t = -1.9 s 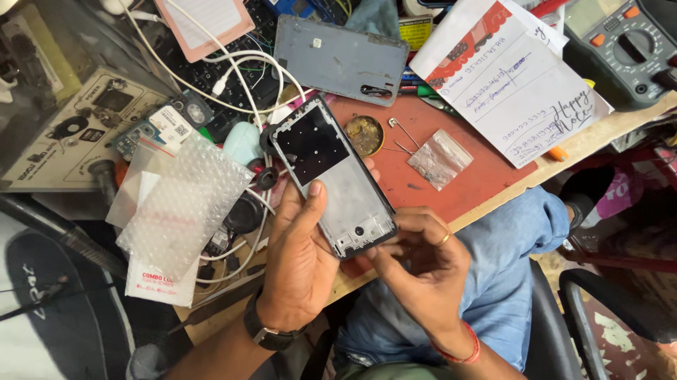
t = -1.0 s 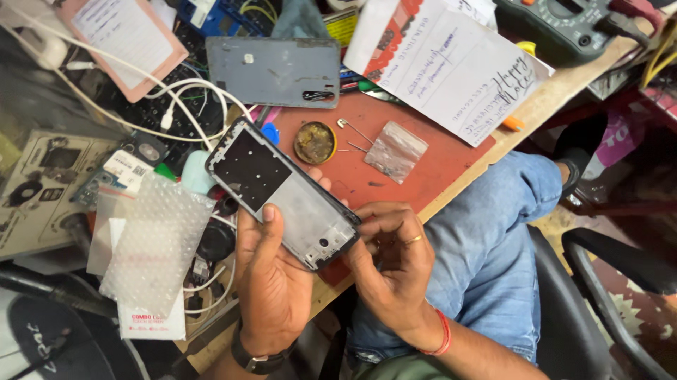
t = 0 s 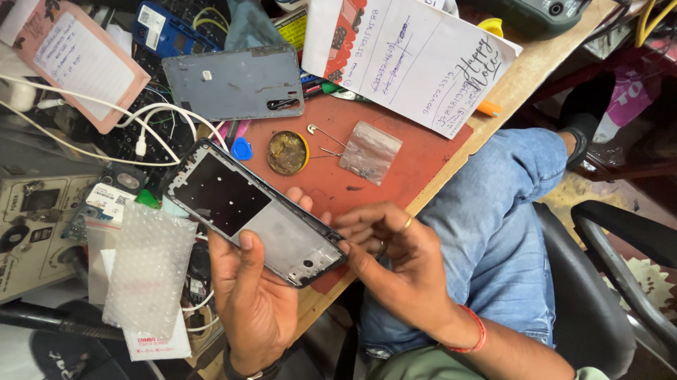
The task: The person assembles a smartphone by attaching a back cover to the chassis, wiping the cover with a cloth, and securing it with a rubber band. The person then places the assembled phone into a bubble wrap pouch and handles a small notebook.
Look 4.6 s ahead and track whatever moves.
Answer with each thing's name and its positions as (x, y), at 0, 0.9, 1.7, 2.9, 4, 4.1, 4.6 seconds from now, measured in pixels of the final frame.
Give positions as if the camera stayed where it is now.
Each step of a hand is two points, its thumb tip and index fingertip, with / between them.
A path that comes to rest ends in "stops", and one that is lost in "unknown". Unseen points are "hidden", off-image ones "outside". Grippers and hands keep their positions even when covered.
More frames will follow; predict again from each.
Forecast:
phone chassis: (257, 213) (178, 242) (134, 262) (162, 270) (83, 369) outside (141, 333)
left hand: (247, 234)/(243, 189) (210, 269)/(163, 222) (171, 291)/(115, 233) (220, 291)/(195, 240) (149, 345)/(123, 320) (123, 367)/(99, 348) (136, 376)/(125, 316)
right hand: (347, 248)/(344, 222) (287, 281)/(278, 255) (234, 294)/(233, 282) (199, 293)/(193, 271) outside outside (169, 329)/(163, 322)

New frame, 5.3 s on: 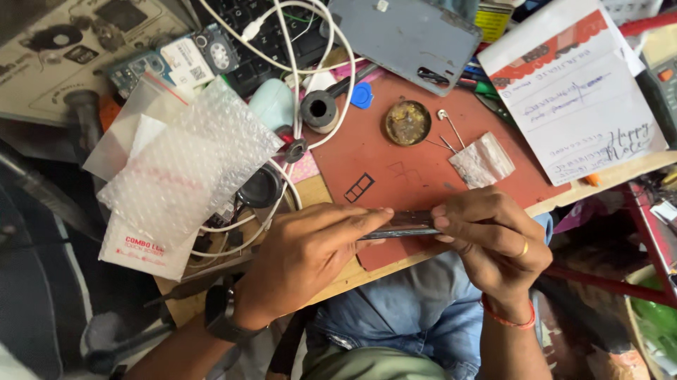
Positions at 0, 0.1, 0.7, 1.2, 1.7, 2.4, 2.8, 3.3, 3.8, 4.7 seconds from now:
phone chassis: (397, 225) (388, 221) (382, 217) (346, 233) (326, 268) (468, 334) (500, 326) (500, 320) (486, 339) (445, 302)
left hand: (357, 240)/(386, 208) (348, 238)/(376, 206) (346, 224)/(371, 199) (298, 246)/(323, 220) (293, 284)/(299, 259) outside outside (517, 375)/(563, 373) (469, 349)/(499, 334) (420, 328)/(434, 310)
right hand: (439, 232)/(447, 223) (426, 228)/(436, 219) (393, 228)/(404, 209) (382, 227)/(387, 216) (363, 258)/(368, 250) (472, 300)/(490, 293) (489, 302)/(506, 288) (559, 372)/(583, 341) (508, 306)/(530, 287) (475, 306)/(483, 273)

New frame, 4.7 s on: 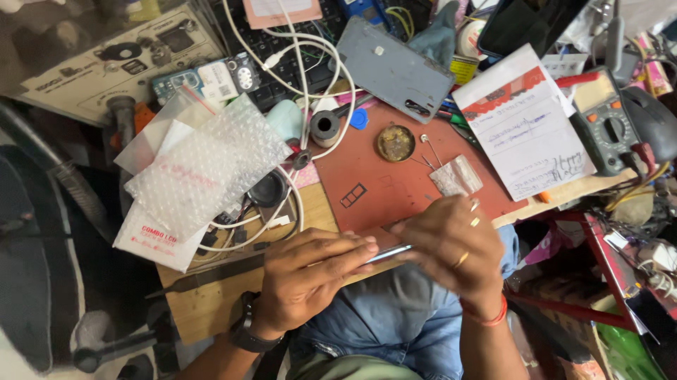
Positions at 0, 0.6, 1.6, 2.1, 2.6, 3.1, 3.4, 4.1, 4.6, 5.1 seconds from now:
phone chassis: (379, 245) (409, 252) (328, 191) (392, 225) (427, 212) (417, 218) (418, 217) (404, 228) stops
grey-blue cloth: (436, 40) (436, 40) (436, 40) (436, 40) (436, 40) (446, 99) (453, 134) (426, 323) (439, 306) (436, 327)
small clear plastic packet: (456, 177) (456, 177) (456, 177) (479, 178) (475, 164) stops
left hand: (361, 266)/(368, 245) (383, 278)/(397, 261) (361, 246)/(331, 170) (411, 285)/(396, 198) (437, 259)/(432, 189) (423, 263)/(407, 193) (431, 264)/(406, 189) (449, 329)/(458, 314) (443, 322)/(465, 302) (438, 319)/(462, 319)
right hand: (401, 250)/(406, 224) (502, 258)/(483, 241) (511, 224)/(519, 196) (509, 200)/(517, 185) (513, 140)/(520, 117) (480, 17)/(476, 3) (518, 145)/(535, 135) (481, 318)/(495, 304) (521, 330)/(525, 323) (540, 360)/(532, 352)

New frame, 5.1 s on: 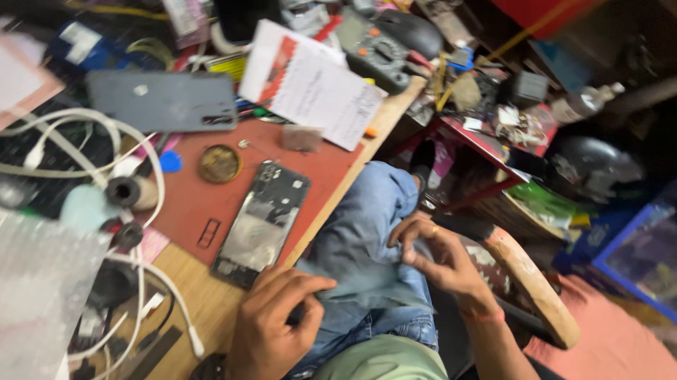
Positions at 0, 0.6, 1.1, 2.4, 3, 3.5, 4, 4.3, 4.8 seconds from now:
phone chassis: (260, 225) (260, 225) (260, 225) (260, 225) (260, 225) (260, 225) (260, 225) (260, 225) (296, 170)
grey-blue cloth: (370, 285) (364, 286) (361, 304) (657, 67) (635, 55) (642, 57) (508, 131) (334, 227) (301, 206)
clear plastic bottle: (582, 104) (582, 104) (582, 104) (582, 104) (581, 81) (593, 78) hidden hidden hidden
left hand: (310, 292)/(324, 278) (330, 290)/(335, 276) (332, 286)/(331, 273) (376, 217)/(365, 198) (394, 177)/(380, 156) (385, 155)/(366, 128) (310, 207)/(272, 180) (290, 224)/(236, 199) (287, 220)/(261, 193)
right hand: (425, 261)/(420, 258) (382, 299)/(378, 275) (403, 320)/(385, 297) (648, 64)/(662, 56) (629, 48)/(643, 49) (634, 50)/(654, 48) unknown

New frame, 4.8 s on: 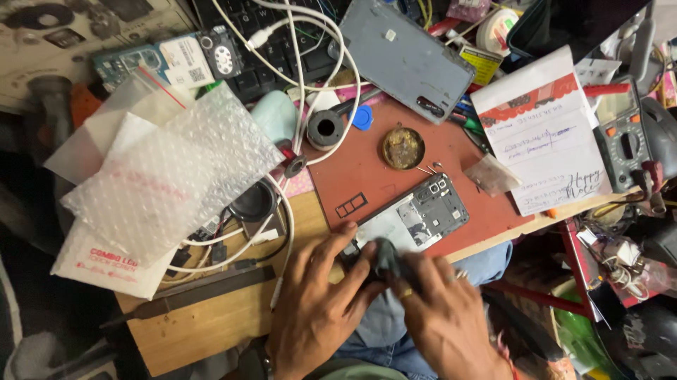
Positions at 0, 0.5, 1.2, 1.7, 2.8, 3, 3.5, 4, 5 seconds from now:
phone chassis: (405, 224) (407, 225) (411, 245) stops
phone back cover, white-blue with grey inside: (406, 58) (406, 58) (406, 58) (406, 58) (406, 58) (406, 58) (453, 37) (435, 251) (419, 243)
grey-blue cloth: (387, 264) (382, 257) (493, 301) (523, 322) (530, 342) (533, 352) (552, 369) (494, 350) (481, 326)
bubble wrap pouch: (172, 174) (172, 174) (172, 174) (222, 178) (273, 122) (231, 84) (265, 98) stops
white foam sleeve with red print: (127, 232) (127, 232) (127, 232) (127, 232) (212, 302) (166, 316) stops
left hand: (376, 285)/(371, 245) (370, 286)/(366, 247) (368, 287)/(352, 255) (281, 234)/(245, 151) (343, 172)/(340, 39) (385, 130)/(414, 26) (478, 151)/(569, 47) (478, 292)/(525, 290) (423, 284)/(489, 265)
right hand: (419, 296)/(397, 265) (413, 294)/(392, 258) (492, 305)/(509, 295) (520, 326)/(534, 318) (527, 341)/(550, 341) (529, 351)/(550, 349) (548, 368)/(568, 367) (490, 378)/(492, 368) (465, 348)/(476, 337)

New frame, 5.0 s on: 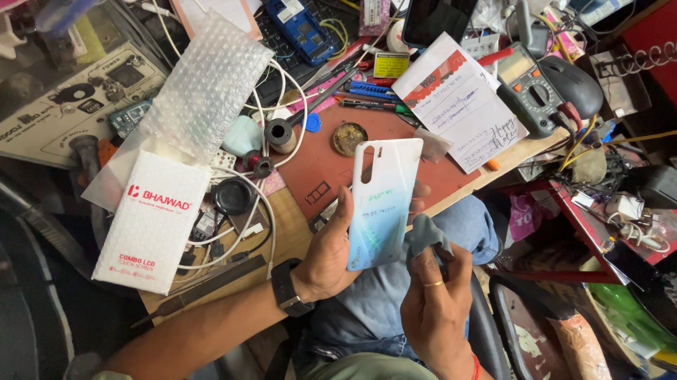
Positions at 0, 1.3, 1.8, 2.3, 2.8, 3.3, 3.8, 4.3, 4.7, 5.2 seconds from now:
phone back cover, white-blue with grey inside: (383, 203) (365, 196) (361, 195) (358, 200) (358, 200) (360, 202) (349, 201) (347, 194) (323, 179) (355, 200)
grey-blue cloth: (425, 239) (355, 241) (350, 244) (391, 261) (364, 255) (357, 263) (450, 228) (366, 242) (334, 263) (423, 103)
left hand: (338, 185)/(404, 176) (332, 199)/(386, 174) (327, 202)/(381, 175) (315, 194)/(380, 172) (309, 200)/(377, 175) (309, 216)/(377, 187) (294, 196)/(373, 175) (297, 196)/(371, 174) (278, 171)/(352, 144) (365, 198)/(361, 162)
right hand: (421, 265)/(418, 244) (368, 271)/(358, 244) (373, 271)/(359, 245) (407, 279)/(393, 270) (378, 294)/(363, 271) (367, 301)/(357, 280) (447, 262)/(439, 242) (382, 288)/(365, 262) (369, 291)/(347, 264) (447, 108)/(464, 75)

